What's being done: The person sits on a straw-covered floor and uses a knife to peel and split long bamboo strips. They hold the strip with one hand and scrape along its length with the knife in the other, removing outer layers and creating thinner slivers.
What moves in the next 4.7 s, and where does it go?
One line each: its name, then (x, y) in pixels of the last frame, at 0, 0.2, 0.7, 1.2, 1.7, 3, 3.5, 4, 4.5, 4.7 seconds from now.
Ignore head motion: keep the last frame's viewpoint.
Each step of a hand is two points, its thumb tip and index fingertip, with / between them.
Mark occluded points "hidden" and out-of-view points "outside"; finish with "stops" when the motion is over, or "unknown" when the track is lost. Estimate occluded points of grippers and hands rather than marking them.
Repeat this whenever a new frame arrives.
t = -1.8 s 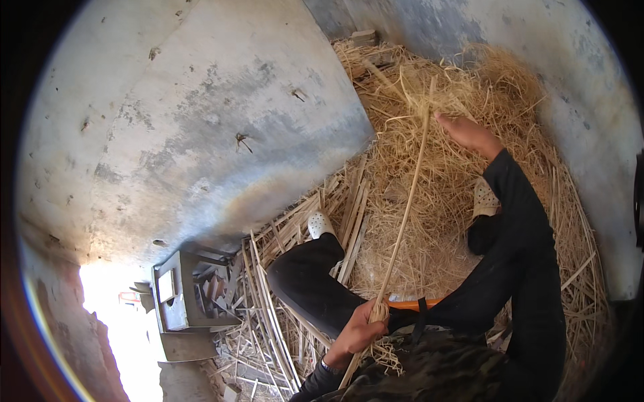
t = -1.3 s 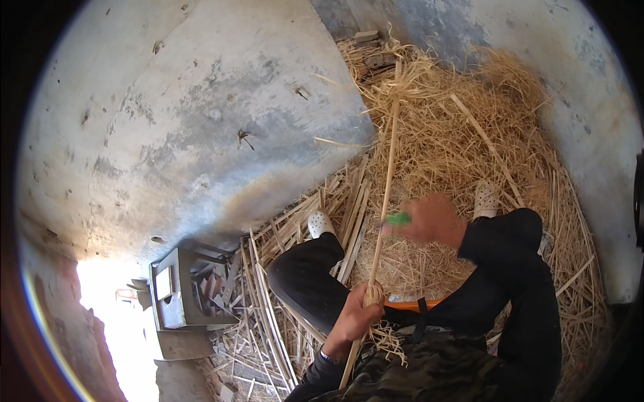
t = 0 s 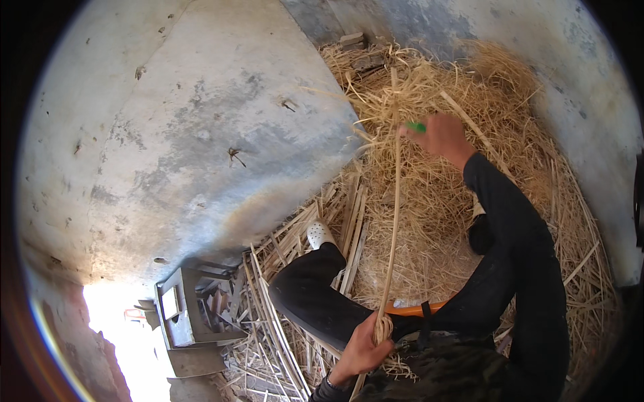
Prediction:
long thin bamboo strip with frayed shavings: (395, 231) (399, 227) (371, 216) (369, 226) (379, 228) (208, 96) (221, 193) (276, 231) (257, 99) (251, 86)
small green-handled knife: (416, 127) (426, 121) (388, 228) (387, 191) (396, 187) (424, 153) (414, 159) (503, 263) (476, 300) (476, 300)
long dark machete blade: hidden hidden hidden hidden hidden hidden hidden (539, 298) (523, 299) (528, 301)
left hand: (389, 339)/(387, 326) (388, 338)/(392, 323) (370, 325)/(375, 306) (379, 330)/(381, 312) (380, 334)/(383, 316) (262, 146)/(293, 131) (265, 167)/(282, 145) (337, 214)/(340, 208) (302, 158)/(313, 162) (271, 122)/(280, 138)
right hand: (403, 136)/(435, 140) (414, 121)/(445, 135) (383, 237)/(415, 222) (381, 198)/(412, 193) (385, 212)/(411, 206) (415, 160)/(438, 175) (415, 171)/(423, 146) (505, 267)/(513, 262) (493, 316)/(507, 311) (498, 330)/(512, 322)

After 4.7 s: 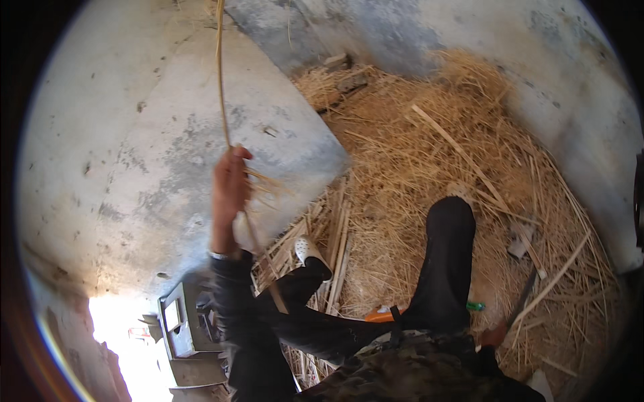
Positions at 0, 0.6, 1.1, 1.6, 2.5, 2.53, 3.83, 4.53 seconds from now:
long thin bamboo strip with frayed shavings: (224, 121) (183, 238) (280, 159) (292, 137) (306, 127) (306, 128) (288, 147) (276, 146)
long dark machete blade: (520, 301) (519, 304) (531, 270) (361, 211) (390, 232) (391, 232) (374, 222) (365, 224)
left hand: (240, 149)/(250, 160) (246, 227)/(232, 224) (311, 178)/(308, 164) (317, 164)/(315, 149) (325, 145)/(325, 137) (326, 145)/(325, 136) (312, 170)/(313, 156) (311, 168)/(309, 157)
right hand: (490, 333)/(504, 323) (494, 337)/(499, 336) (503, 318)/(502, 325) (362, 248)/(366, 250) (388, 257)/(392, 258) (390, 257)/(393, 259) (380, 252)/(382, 252) (367, 260)/(370, 262)

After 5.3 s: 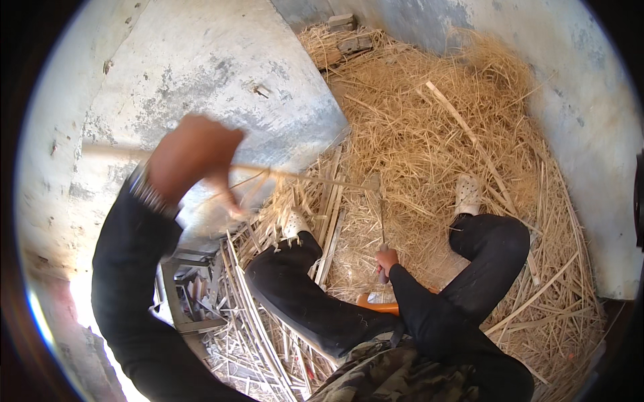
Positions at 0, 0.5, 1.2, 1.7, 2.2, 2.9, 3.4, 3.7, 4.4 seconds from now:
long thin bamboo strip with frayed shavings: (252, 169) (237, 254) (234, 164) (255, 109) (252, 116) (255, 135) (265, 126) (262, 120) (264, 129)
long dark machete blade: (382, 223) (383, 223) (371, 207) (375, 198) (383, 213) (383, 210) (385, 219) (386, 206) (370, 210)
left hand: (236, 212)/(230, 151) (203, 278)/(204, 263) (191, 159)/(199, 160) (218, 88)/(216, 97) (224, 98)/(218, 104) (223, 122)/(220, 121) (246, 98)/(239, 98) (236, 108)/(227, 108) (236, 113)/(228, 113)
right hand: (377, 253)/(378, 257) (376, 252)/(378, 257) (372, 242)/(373, 241) (372, 235)/(376, 238) (385, 247)/(385, 248) (378, 240)/(381, 246) (385, 241)/(387, 245) (379, 242)/(382, 244) (369, 240)/(373, 243)

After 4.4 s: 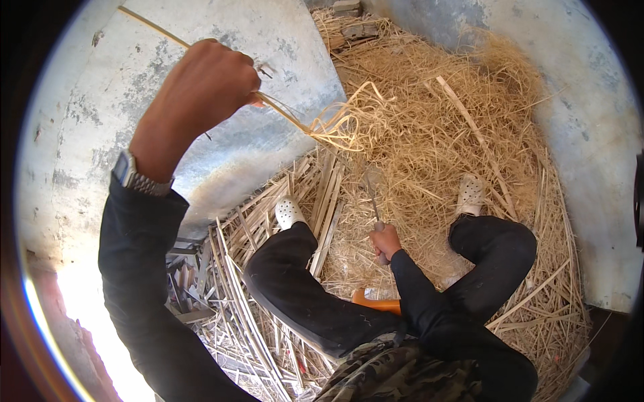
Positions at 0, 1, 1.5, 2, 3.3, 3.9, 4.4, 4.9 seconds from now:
long thin bamboo strip with frayed shavings: (280, 111) (285, 83) (278, 93) (293, 84) (308, 69) (259, 99) (253, 100) (245, 110)
long dark machete blade: (374, 204) (386, 201) (385, 211) (379, 177) (391, 209) (378, 203) (374, 200) (370, 203)
left hand: (248, 89)/(239, 89) (256, 58)/(245, 62) (255, 56)/(248, 60) (262, 60)/(257, 60) (267, 51)/(256, 47) (233, 88)/(221, 89) (230, 106)/(217, 108) (218, 114)/(210, 109)
right hand: (371, 235)/(375, 239) (385, 231)/(389, 237) (384, 232)/(387, 237) (381, 228)/(384, 228) (381, 235)/(383, 233) (370, 229)/(371, 233) (368, 228)/(368, 232) (365, 227)/(368, 231)

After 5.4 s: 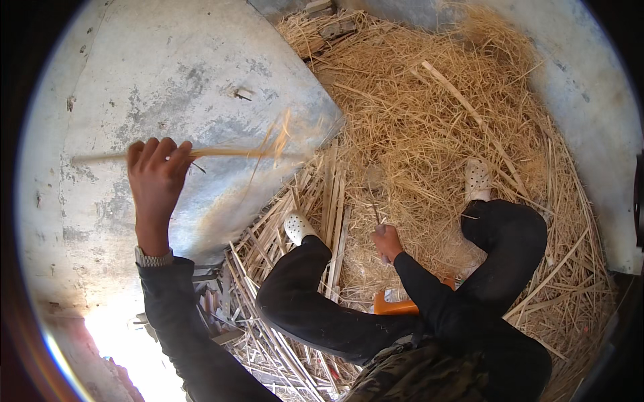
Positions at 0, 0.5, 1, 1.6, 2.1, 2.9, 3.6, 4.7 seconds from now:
long thin bamboo strip with frayed shavings: (219, 152) (212, 171) (197, 188) (204, 178) (204, 176) (218, 155) (225, 166) (228, 139)
long dark machete blade: (375, 209) (380, 210) (370, 212) (378, 202) (377, 200) (377, 214) (348, 191) (377, 207)
left hand: (189, 157)/(187, 149) (205, 175)/(152, 189) (189, 185)/(232, 183) (186, 178)/(219, 175) (183, 175)/(218, 173) (243, 158)/(260, 147) (244, 165)/(260, 155) (246, 152)/(283, 155)

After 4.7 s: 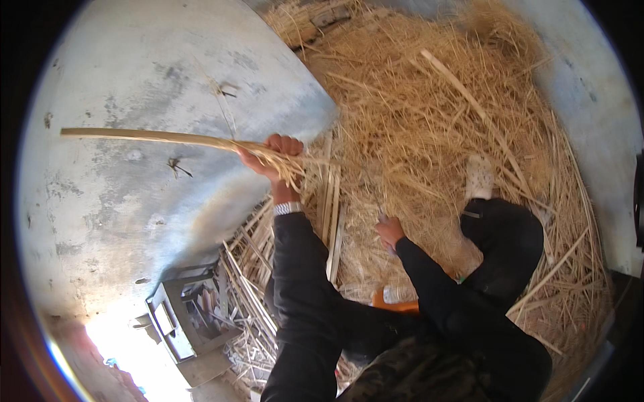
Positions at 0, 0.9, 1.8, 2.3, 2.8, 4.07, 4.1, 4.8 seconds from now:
long thin bamboo strip with frayed shavings: (211, 142) (209, 140) (215, 150) (214, 136) (210, 149) (205, 161) (206, 157) (207, 129)
long dark machete blade: (375, 203) (362, 200) (357, 202) (362, 187) (386, 200) (350, 205) (357, 203) (379, 189)
left hand: (232, 154)/(272, 155) (235, 152)/(275, 154) (243, 140)/(263, 145) (249, 133)/(264, 137) (240, 140)/(263, 143) (230, 171)/(268, 165) (231, 169)/(270, 163) (251, 149)/(265, 134)
right hand: (375, 225)/(376, 229) (369, 232)/(372, 233) (358, 228)/(360, 233) (370, 235)/(371, 237) (373, 235)/(375, 237) (353, 233)/(361, 223) (361, 231)/(367, 222) (377, 228)/(381, 226)

